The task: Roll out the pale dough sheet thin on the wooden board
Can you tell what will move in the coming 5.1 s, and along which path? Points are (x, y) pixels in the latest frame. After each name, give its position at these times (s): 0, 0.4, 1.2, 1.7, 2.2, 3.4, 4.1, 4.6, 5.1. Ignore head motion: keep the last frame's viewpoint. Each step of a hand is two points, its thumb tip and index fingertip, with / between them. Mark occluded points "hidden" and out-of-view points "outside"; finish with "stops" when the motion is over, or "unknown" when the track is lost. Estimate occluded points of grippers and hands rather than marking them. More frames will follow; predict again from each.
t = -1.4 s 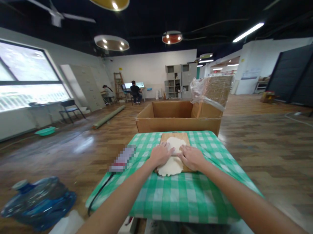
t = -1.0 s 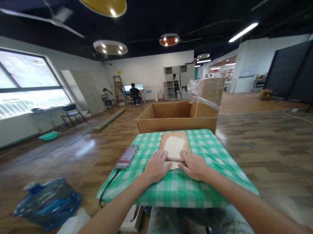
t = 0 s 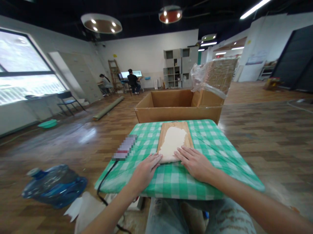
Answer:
pale wooden rolling pin: (169, 159) (169, 160) (176, 144) (170, 156) (169, 150) (178, 118) stops
left hand: (159, 164)/(163, 156) (157, 164)/(164, 159) (158, 163)/(164, 154) (159, 160)/(163, 154) (160, 148)/(165, 146) (170, 135)/(171, 128) (182, 150)/(183, 137) (186, 131)/(182, 125) (186, 133)/(183, 126)
right hand: (184, 163)/(174, 154) (183, 164)/(175, 157) (186, 154)/(184, 153) (184, 158)/(177, 151) (184, 152)/(180, 152) (182, 123)/(185, 125) stops

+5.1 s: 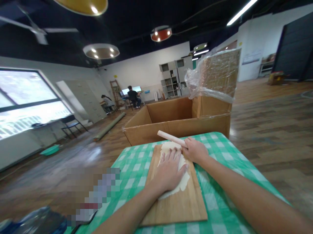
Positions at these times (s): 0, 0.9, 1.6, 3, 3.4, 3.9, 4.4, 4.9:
pale wooden rolling pin: (174, 139) (176, 138) (176, 138) (170, 151) (173, 147) (173, 147) (168, 159) (167, 147)
left hand: (186, 165)/(182, 151) (166, 205)/(167, 189) (162, 187)/(169, 180) (163, 148)/(163, 144) (165, 144)/(167, 142) (166, 147)/(165, 145) (162, 168)/(159, 156) (159, 144)/(160, 142)
right hand: (183, 146)/(186, 147) (185, 146)/(188, 146) (185, 146)/(188, 146) (176, 153)/(179, 151) (179, 142)/(183, 140) (180, 144)/(181, 140) (179, 159)/(177, 151) (172, 142)/(175, 142)

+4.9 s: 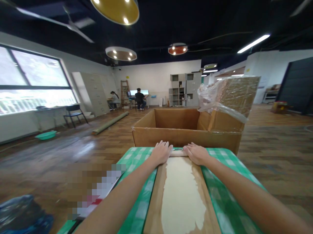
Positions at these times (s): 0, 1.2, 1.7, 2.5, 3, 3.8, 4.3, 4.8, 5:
pale wooden rolling pin: (178, 153) (188, 142) (188, 141) (182, 150) (182, 153) (181, 153) (181, 152) (183, 159) (184, 157)
left hand: (171, 149)/(170, 147) (174, 228)/(184, 216) (177, 219)/(185, 211) (176, 148)/(175, 148) (178, 152)/(174, 153) (174, 150)/(175, 149) (175, 149)/(175, 147) (179, 167)/(174, 154) (177, 160)/(174, 153)
right hand: (185, 150)/(185, 150) (197, 151)/(199, 153) (196, 151)/(199, 152) (188, 149)/(187, 148) (189, 153)/(188, 147) (187, 153)/(189, 148) (187, 150)/(188, 146) (192, 173)/(193, 155) (189, 166)/(192, 152)

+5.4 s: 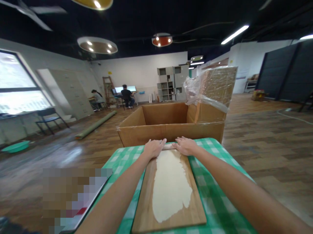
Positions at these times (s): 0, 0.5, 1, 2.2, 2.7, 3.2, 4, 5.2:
pale wooden rolling pin: (169, 147) (170, 149) (169, 155) (169, 156) (169, 153) (169, 147) (167, 162) (168, 154)
left hand: (163, 145)/(166, 142) (165, 147)/(164, 145) (164, 162)/(161, 152) (161, 161)/(161, 153) (163, 153)/(162, 153) (163, 144)/(161, 148) (160, 173)/(156, 159) (163, 156)/(158, 153)
right hand: (173, 144)/(176, 141) (175, 149)/(177, 141) (178, 167)/(179, 149) (175, 167)/(179, 149) (174, 156)/(177, 147) (172, 143)/(175, 143) (178, 182)/(178, 160) (173, 155)/(176, 149)

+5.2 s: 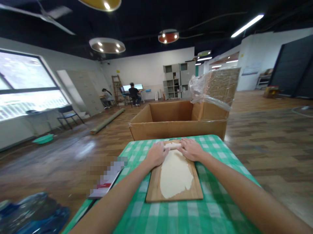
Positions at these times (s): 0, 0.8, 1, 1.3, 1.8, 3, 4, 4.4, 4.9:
pale wooden rolling pin: (173, 147) (174, 149) (174, 146) (174, 147) (175, 151) (172, 142) (173, 153) (172, 145) (171, 143)
left hand: (168, 148)/(165, 146) (171, 148)/(168, 145) (170, 142)/(170, 138) unknown
right hand: (177, 148)/(180, 144) (178, 148)/(180, 145) (177, 141)/(178, 138) unknown

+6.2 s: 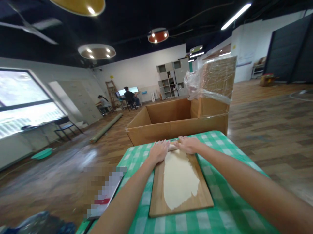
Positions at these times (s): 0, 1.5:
pale wooden rolling pin: (173, 147) (175, 153)
left hand: (168, 146)/(169, 144) (172, 154)/(167, 153)
right hand: (174, 144)/(178, 139) (178, 162)/(180, 147)

